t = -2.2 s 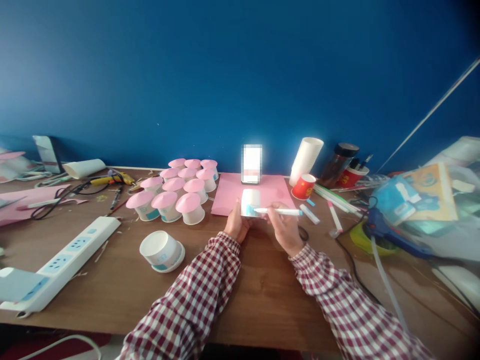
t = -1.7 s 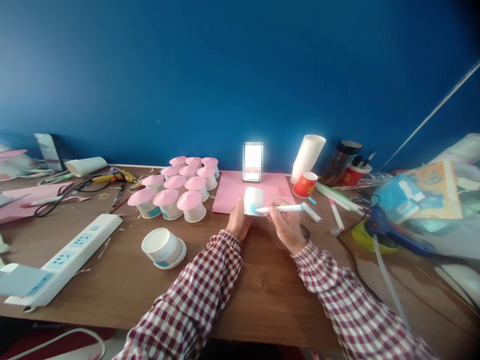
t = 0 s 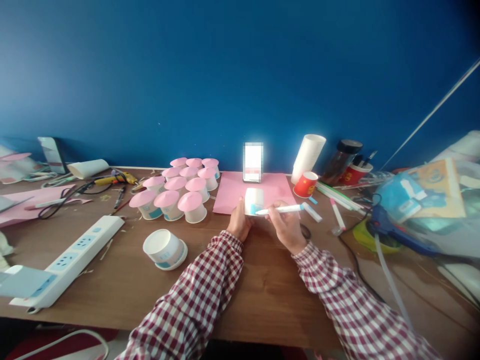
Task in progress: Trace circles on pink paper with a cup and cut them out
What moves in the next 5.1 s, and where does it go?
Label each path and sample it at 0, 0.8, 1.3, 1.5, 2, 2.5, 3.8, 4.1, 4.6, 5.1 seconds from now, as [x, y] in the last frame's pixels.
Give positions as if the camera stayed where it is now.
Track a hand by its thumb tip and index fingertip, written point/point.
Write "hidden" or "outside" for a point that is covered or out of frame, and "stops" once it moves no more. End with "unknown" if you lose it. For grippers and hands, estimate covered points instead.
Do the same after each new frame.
right hand: [269, 207]/[265, 212] [269, 203]/[266, 210] [271, 202]/[267, 209] [270, 203]/[266, 208] [269, 203]/[266, 209] [273, 202]/[270, 206] [267, 206]/[266, 209] [266, 208]/[266, 210] [272, 202]/[271, 203] [271, 202]/[270, 205]

